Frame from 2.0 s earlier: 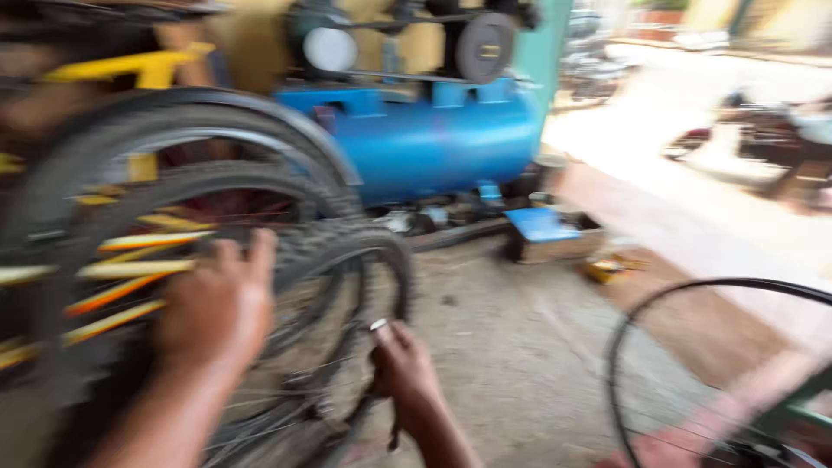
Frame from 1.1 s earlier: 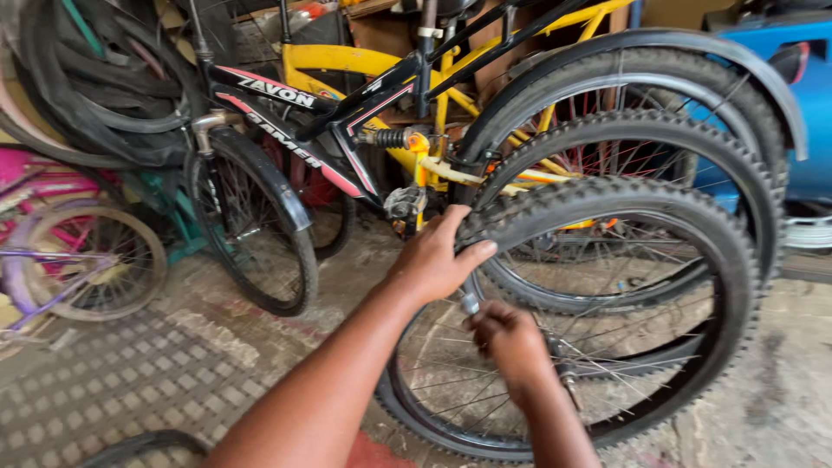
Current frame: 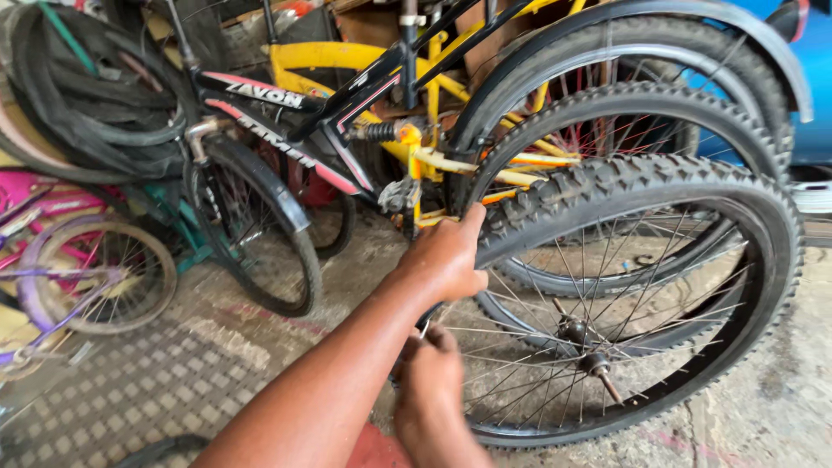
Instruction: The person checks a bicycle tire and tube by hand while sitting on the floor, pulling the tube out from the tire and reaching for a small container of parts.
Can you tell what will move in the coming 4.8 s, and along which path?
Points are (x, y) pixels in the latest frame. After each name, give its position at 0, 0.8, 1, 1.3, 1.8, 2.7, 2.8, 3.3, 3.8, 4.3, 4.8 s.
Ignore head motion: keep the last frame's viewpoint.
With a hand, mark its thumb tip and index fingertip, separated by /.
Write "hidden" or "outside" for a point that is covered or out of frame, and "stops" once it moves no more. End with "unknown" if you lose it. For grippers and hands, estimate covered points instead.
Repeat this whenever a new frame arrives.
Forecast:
bicycle wheel with knobby black tire: (598, 312) (619, 312) (611, 308) (602, 307) (623, 310) (559, 337) (555, 347) (536, 325) (542, 310) (530, 324) (518, 329)
metal tire lever: (421, 331) (434, 320) (448, 336) (486, 308) (529, 270) (548, 276) (550, 277) (561, 281) (521, 258) hidden hidden
left hand: (476, 276)/(473, 222) (500, 281)/(492, 243) (501, 273)/(490, 239) (481, 266)/(474, 239) (499, 273)/(468, 208) (539, 279)/(521, 255) (549, 274)/(540, 254) (512, 256)/(496, 223) (495, 251)/(491, 225) (511, 291)/(505, 252) (486, 296)/(493, 259)
right hand: (410, 326)/(410, 316) (421, 317)/(420, 302) (441, 332)/(428, 315) (481, 316)/(471, 316) (529, 268)/(516, 268) (562, 294)/(574, 295) (578, 287)/(585, 283) (562, 282)/(571, 286) (527, 265)/(529, 269) (555, 254)/(555, 263) (506, 263)/(516, 272)

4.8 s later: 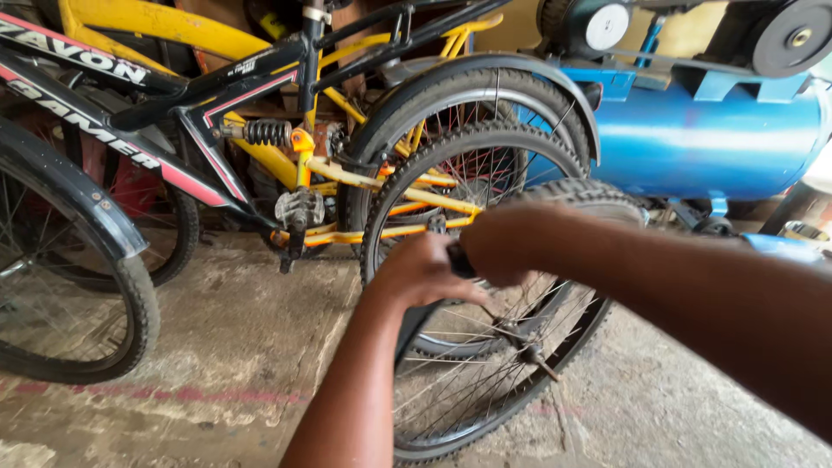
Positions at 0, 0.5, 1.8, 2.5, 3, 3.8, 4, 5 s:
bicycle wheel with knobby black tire: (510, 331) (489, 316) (515, 316) (514, 313) (515, 312) (519, 316) (517, 321) (498, 326)
metal tire lever: hidden hidden (544, 240) (482, 264) (483, 264) (485, 260) hidden hidden
left hand: (482, 305)/(464, 270) (420, 286)/(393, 245) (458, 260)/(430, 212) (461, 260)/(437, 214) (470, 260)/(444, 209) (471, 259)/(447, 222) (487, 272)/(459, 242) (437, 274)/(417, 247)
right hand: (490, 272)/(494, 279) (528, 233)/(521, 236) (533, 243)/(522, 264) (484, 274)/(474, 276) (485, 274)/(476, 279) (492, 261)/(484, 273) (507, 259)/(507, 269) (515, 269)/(528, 276)

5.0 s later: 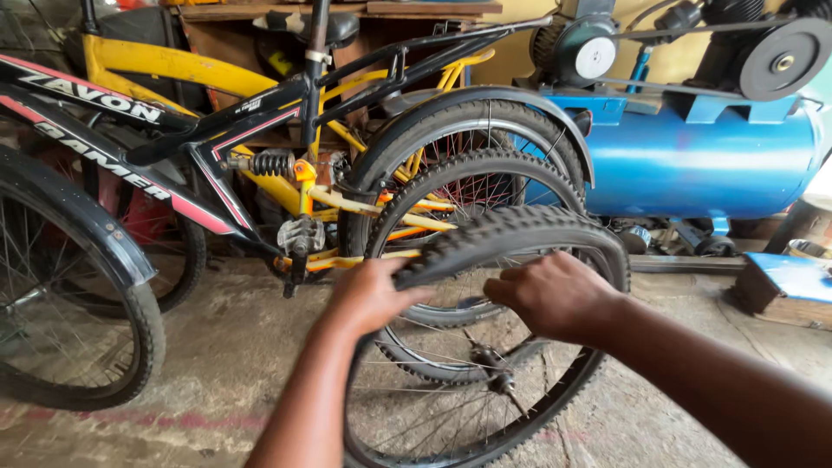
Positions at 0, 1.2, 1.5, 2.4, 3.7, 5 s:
bicycle wheel with knobby black tire: (487, 354) (486, 344) (487, 348) (484, 377) (426, 377) (475, 372)
metal tire lever: hidden (474, 283) (468, 286) hidden hidden (611, 311)
left hand: (428, 303)/(409, 276) (432, 282)/(409, 243) (440, 283)/(420, 244) (502, 326)/(456, 291) (422, 296)/(392, 245) (488, 310)/(471, 263)
right hand: (501, 298)/(515, 304) (482, 294)/(470, 298) (466, 290)/(452, 294) (552, 288)/(552, 298) (482, 292)/(500, 305) (525, 286)/(529, 297)

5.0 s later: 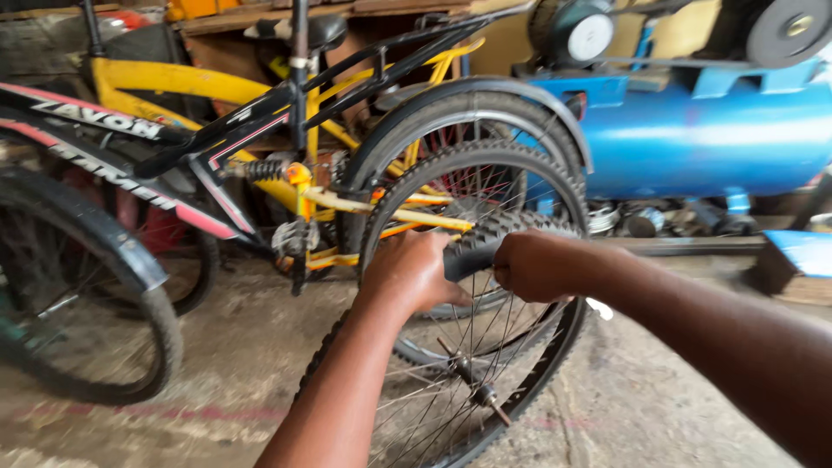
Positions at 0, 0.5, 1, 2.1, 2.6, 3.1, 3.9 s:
bicycle wheel with knobby black tire: (455, 364) (450, 380) (436, 364) (434, 360) (463, 354) (483, 350) (512, 332)
metal tire lever: (588, 302) hidden hidden hidden (556, 448) stops
left hand: (464, 304)/(449, 258) (461, 292)/(445, 244) (415, 288)/(398, 237) (411, 269)/(383, 229) (385, 293)/(353, 255) (454, 282)/(436, 232) (439, 308)/(403, 266)
right hand: (505, 279)/(511, 289) (538, 288)/(544, 299) (529, 244)/(540, 240) (465, 257)/(484, 217) (521, 260)/(551, 207) (473, 302)/(506, 290) (569, 282)/(593, 287)

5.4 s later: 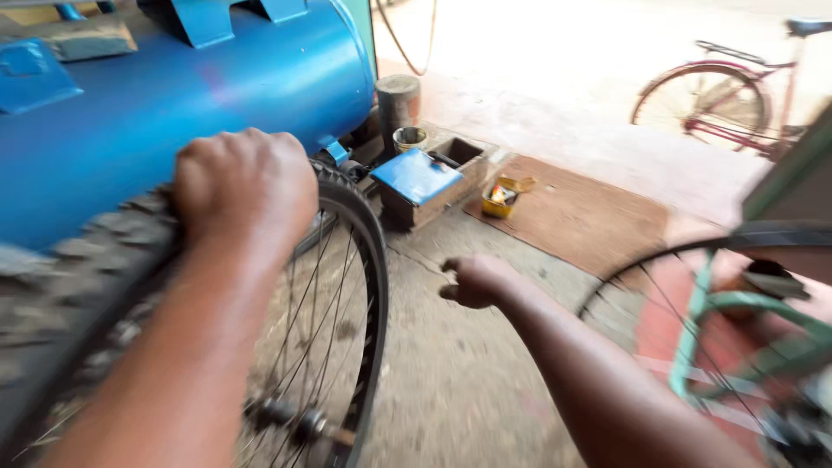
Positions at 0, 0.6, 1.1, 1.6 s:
bicycle wheel with knobby black tire: (221, 377) (255, 251) (266, 246) (201, 301)
small yellow parts container: (501, 199) (501, 199) (491, 228) (459, 258)
left hand: (277, 162)/(268, 182) (199, 181)/(186, 143) (210, 198)/(197, 162) (207, 180)/(165, 192)
right hand: (444, 291)/(448, 266) (459, 218)/(479, 204) (481, 239)/(490, 237) (458, 310)/(456, 310)

